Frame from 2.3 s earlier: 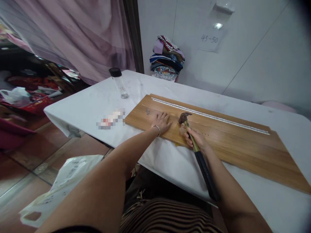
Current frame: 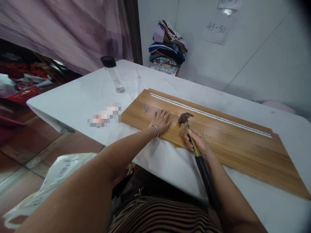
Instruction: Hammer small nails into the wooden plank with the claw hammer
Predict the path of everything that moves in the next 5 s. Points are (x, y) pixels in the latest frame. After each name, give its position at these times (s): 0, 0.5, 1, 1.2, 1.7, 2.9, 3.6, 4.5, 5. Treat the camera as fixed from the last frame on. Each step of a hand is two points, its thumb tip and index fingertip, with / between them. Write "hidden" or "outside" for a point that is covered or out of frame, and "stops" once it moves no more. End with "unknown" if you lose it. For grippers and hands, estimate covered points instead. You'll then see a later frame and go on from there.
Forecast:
right hand: (187, 130)/(187, 136) (187, 130)/(184, 132) (186, 130)/(184, 131) (187, 130)/(184, 130) stops

